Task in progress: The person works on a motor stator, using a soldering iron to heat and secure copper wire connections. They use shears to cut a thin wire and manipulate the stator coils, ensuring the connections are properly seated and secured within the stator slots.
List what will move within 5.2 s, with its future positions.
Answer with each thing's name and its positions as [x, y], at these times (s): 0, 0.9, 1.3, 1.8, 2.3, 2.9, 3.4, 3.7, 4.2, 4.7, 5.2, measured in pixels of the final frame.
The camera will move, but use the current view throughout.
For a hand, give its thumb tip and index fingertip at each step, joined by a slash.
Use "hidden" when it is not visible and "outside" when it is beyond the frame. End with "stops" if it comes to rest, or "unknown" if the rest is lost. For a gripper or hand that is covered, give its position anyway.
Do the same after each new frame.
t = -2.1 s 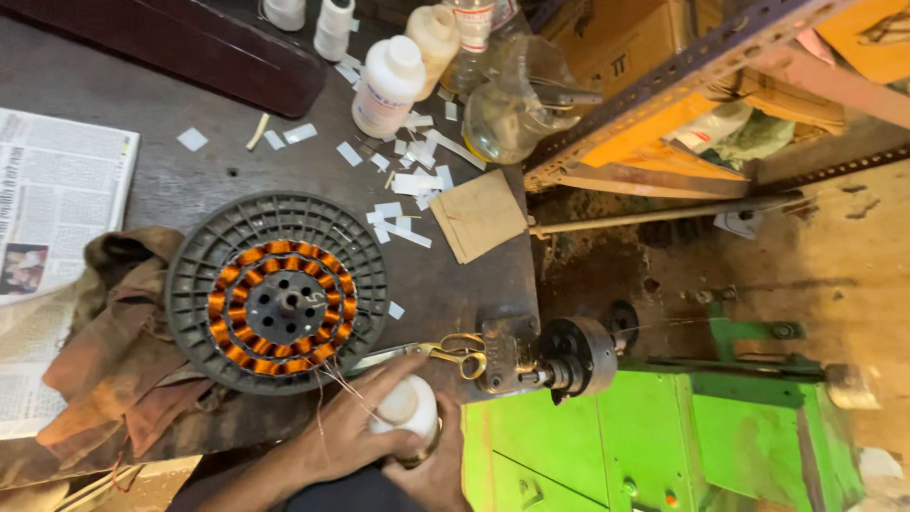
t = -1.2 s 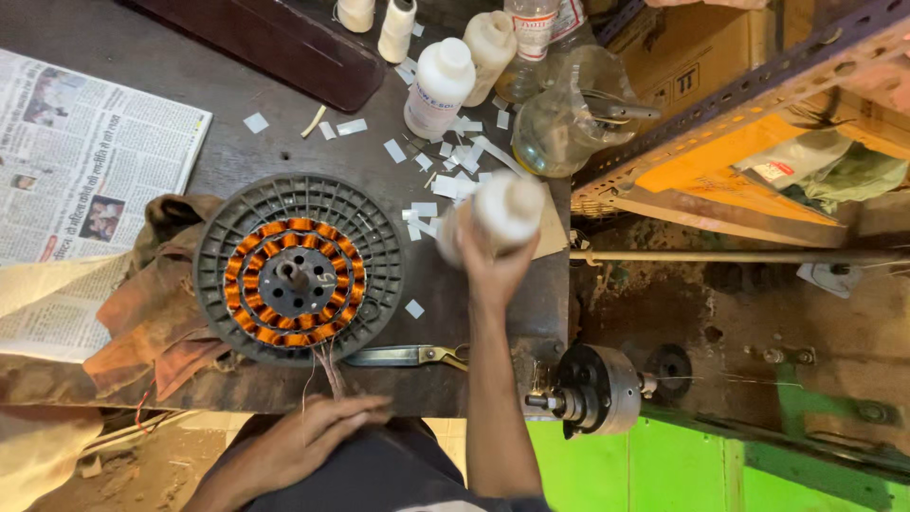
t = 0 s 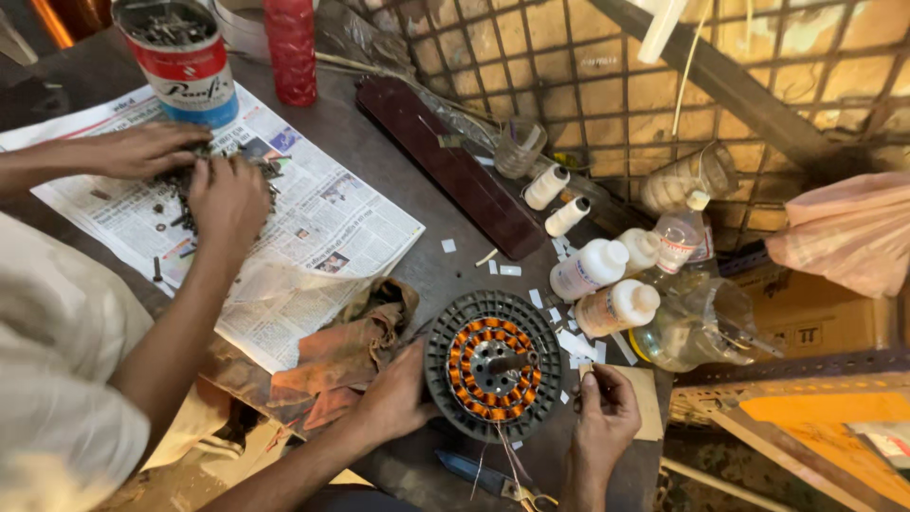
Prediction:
long thin cream insulation sleeving: hidden [447, 110] [469, 110] [511, 263] outside outside outside [541, 445] [486, 415] [476, 435] [468, 435]
left hand: [445, 403]/[435, 336] [493, 143]/[503, 129] [487, 113]/[490, 111] unknown
right hand: [587, 377]/[595, 367] [555, 393]/[566, 385] [555, 393]/[564, 385] [559, 397]/[569, 386] outside/[557, 475] outside outside [696, 332]/[691, 330] [524, 485]/[525, 476] outside outside

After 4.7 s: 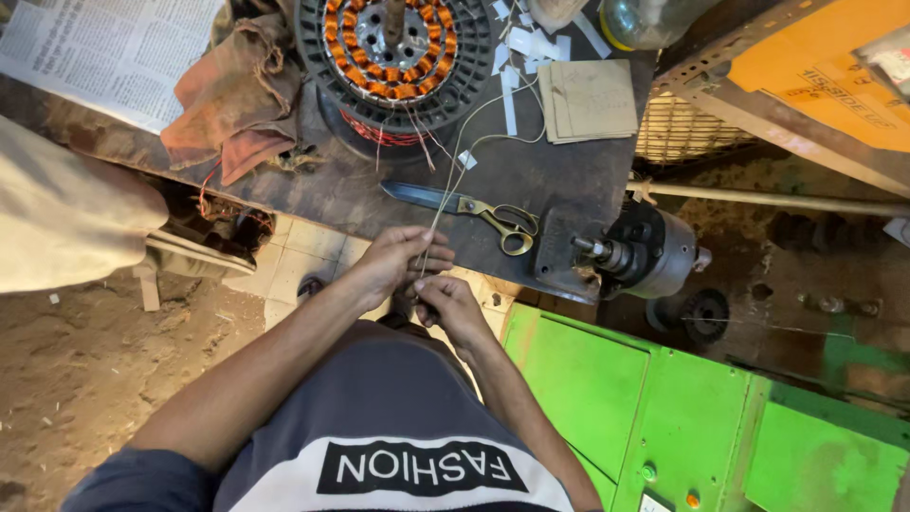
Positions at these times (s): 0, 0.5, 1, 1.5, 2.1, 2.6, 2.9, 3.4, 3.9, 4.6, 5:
brass-handled shears: [466, 208] [466, 208] [466, 208] [459, 205] [479, 230] [500, 342] [493, 321] [490, 310] [487, 335] [405, 302] [399, 300]
long thin cream insulation sleeving: [455, 171] [447, 172] [446, 179] [442, 155] [451, 159] [440, 171] [456, 184] [455, 175] [438, 186] [427, 199] [429, 198]
left hand: [429, 228]/[444, 238] [421, 240]/[433, 252] [425, 247]/[430, 256] [411, 248]/[415, 254] [399, 264]/[396, 260] [418, 275]/[423, 268] [454, 280]/[456, 270] [457, 277]/[460, 266] [406, 277]/[405, 260] [375, 294]/[381, 299] [371, 294]/[379, 294]
right hand: [418, 285]/[411, 296] [417, 288]/[419, 283] [421, 288]/[426, 278] [496, 188]/[492, 160] [514, 268]/[507, 249] [485, 391]/[511, 364] [452, 366]/[493, 337] [455, 348]/[488, 329] [505, 378]/[501, 379] [450, 331]/[470, 337] [448, 326]/[467, 333]

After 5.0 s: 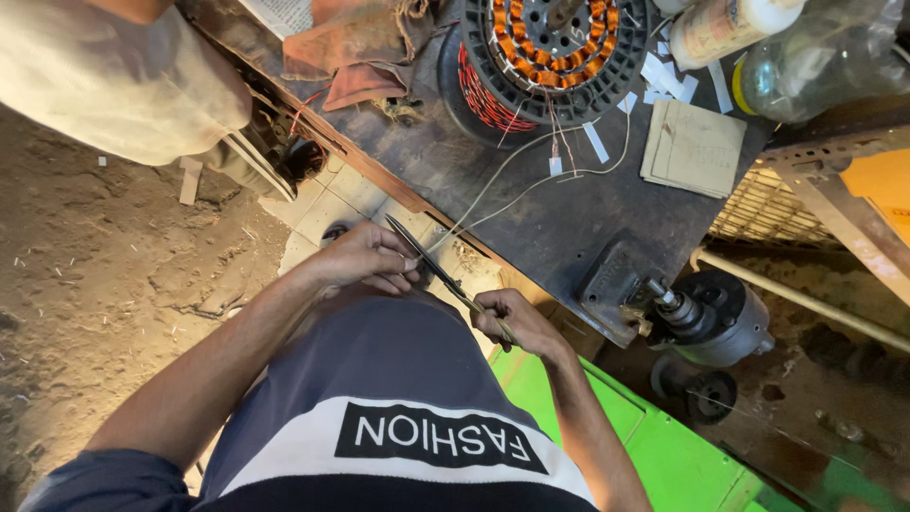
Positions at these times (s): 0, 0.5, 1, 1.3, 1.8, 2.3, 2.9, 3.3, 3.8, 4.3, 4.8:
brass-handled shears: [452, 287] [452, 287] [478, 320] [489, 284] [484, 278] [486, 268] [484, 273] [507, 271] [527, 262] [557, 242] [579, 214]
long thin cream insulation sleeving: [498, 185] [498, 185] [508, 182] [513, 172] [507, 168] [501, 161] [516, 174] [551, 168] [641, 162] stops
short cream sleeve piece: hidden hidden hidden hidden hidden hidden hidden hidden [510, 227] [434, 225] [468, 213]
left hand: [408, 260]/[414, 263] [406, 262]/[415, 256] [384, 238]/[390, 239] [429, 226]/[434, 225] [428, 232]/[435, 232] [422, 227]/[432, 230] [433, 248]/[444, 238] [460, 243]/[474, 230] [501, 231]/[514, 224] [435, 231]/[441, 219] [526, 262]/[533, 254]
right hand: [479, 323]/[488, 332] [473, 324]/[481, 332] [513, 363]/[519, 368] [512, 328]/[521, 342] [487, 323]/[511, 332] [482, 314]/[508, 305] [524, 320]/[511, 324] [547, 320]/[525, 324] [523, 307]/[532, 326] [546, 268]/[551, 291] [568, 223]/[553, 251]

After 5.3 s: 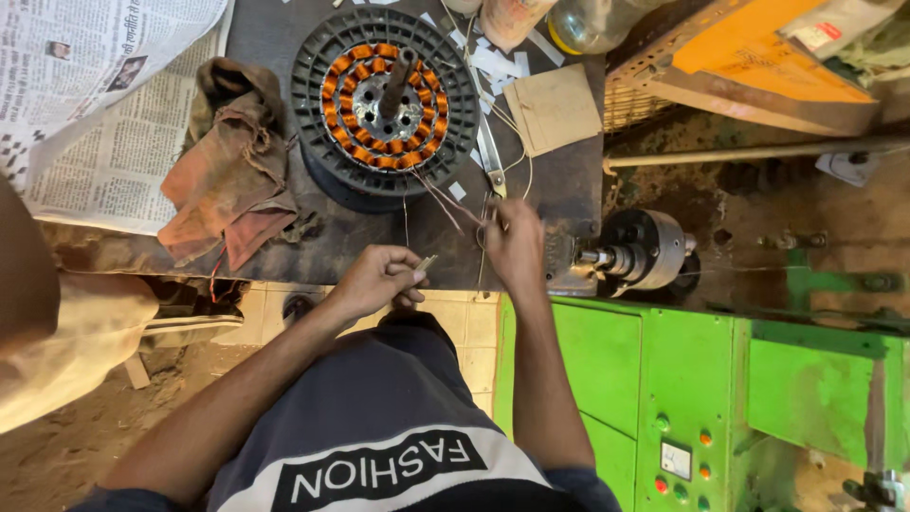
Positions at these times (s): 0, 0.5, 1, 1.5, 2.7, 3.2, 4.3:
copper-wound motor stator: [385, 107] [385, 107] [385, 107] [368, 128] [368, 173] [361, 177] [358, 180]
black plastic wire spool: [385, 105] [385, 105] [385, 105] [367, 125] [372, 168] [360, 177] [360, 177]
short cream sleeve piece: [424, 265] [427, 256] [420, 270] [464, 226] hidden hidden [465, 201]
left hand: [419, 273]/[424, 276] [425, 266]/[430, 263] [421, 282]/[417, 251] [298, 179]/[285, 143] [325, 202]/[298, 167] [414, 244]/[416, 216] [424, 233]/[425, 226]
right hand: [480, 230]/[485, 212] [461, 236]/[460, 235] [432, 271]/[428, 261] [472, 229]/[474, 209] [404, 231]/[396, 222] [440, 221]/[438, 219] [469, 203]/[470, 179]

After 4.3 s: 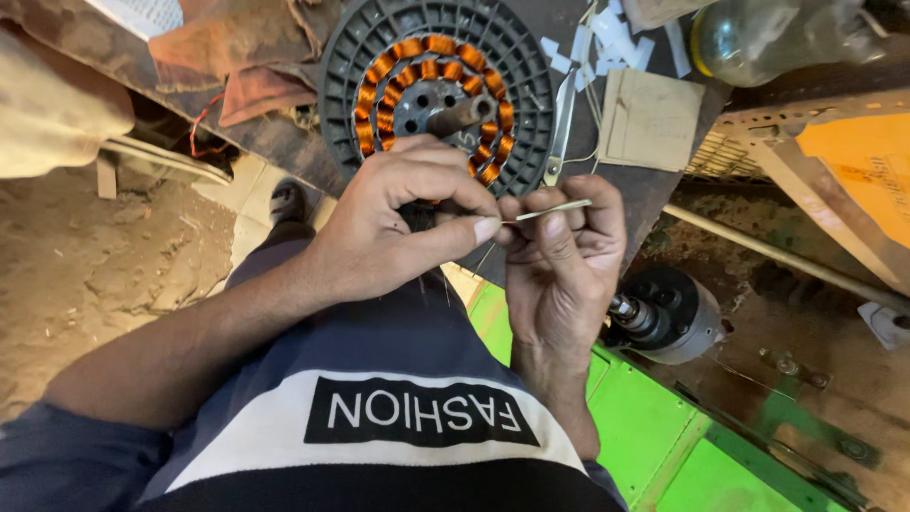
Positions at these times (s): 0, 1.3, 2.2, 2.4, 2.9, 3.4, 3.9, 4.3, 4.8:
copper-wound motor stator: [434, 114] [437, 108] [429, 109] [435, 108] [441, 112] [444, 118] [453, 116] [449, 117] [465, 119]
short cream sleeve piece: [552, 210] [521, 197] [538, 206] [528, 198] [511, 188] [492, 193] [464, 174] hidden hidden
short cream sleeve piece: hidden hidden hidden hidden hidden [555, 197] [512, 160] [574, 188] [636, 225]
left hand: [487, 233]/[491, 224] [474, 207]/[469, 192] [493, 216]/[489, 194] [485, 201]/[483, 188] [461, 194]/[464, 183] [452, 194]/[458, 184] [445, 192]/[443, 179] [449, 196]/[449, 182] [433, 205]/[449, 208]
right hand: [557, 216]/[572, 186] [519, 198]/[565, 166] [541, 210]/[593, 176] [540, 203]/[590, 167] [507, 190]/[552, 155] [539, 187]/[602, 158] [489, 159]/[546, 111] [562, 189]/[618, 154] [628, 229]/[692, 206]

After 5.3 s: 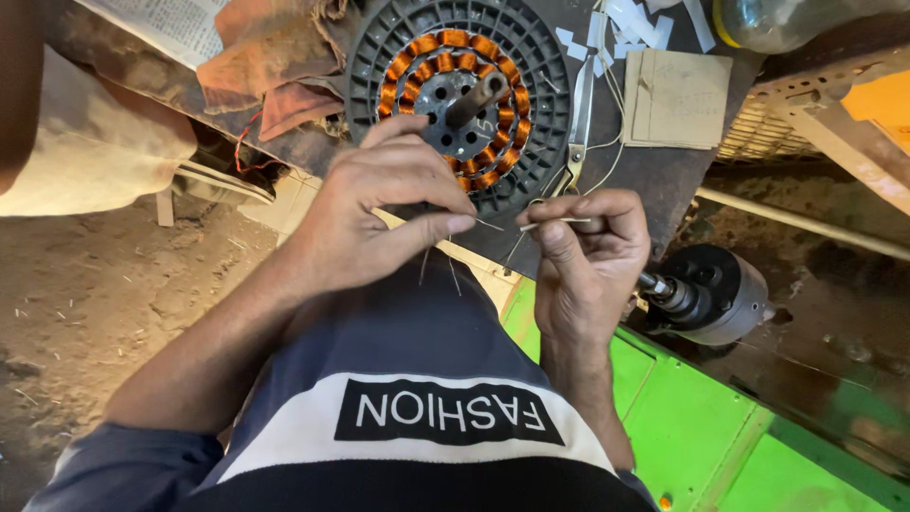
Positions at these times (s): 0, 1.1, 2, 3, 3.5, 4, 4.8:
copper-wound motor stator: [454, 111] [441, 106] [444, 114] [456, 105] [489, 97] [506, 92] [490, 109]
short cream sleeve piece: [555, 222] [530, 217] [523, 209] [484, 195] [469, 169] hidden hidden
left hand: [463, 225]/[463, 215] [462, 226]/[464, 220] [454, 216]/[456, 196] [454, 185]/[456, 180] [471, 195]/[475, 183] [494, 165]/[484, 155] [462, 211]/[475, 194]
right hand: [549, 224]/[578, 213] [525, 215]/[561, 216] [507, 207]/[567, 171] [508, 207]/[581, 172] [468, 229]/[531, 188] [455, 239]/[503, 209] [554, 178]/[563, 175]

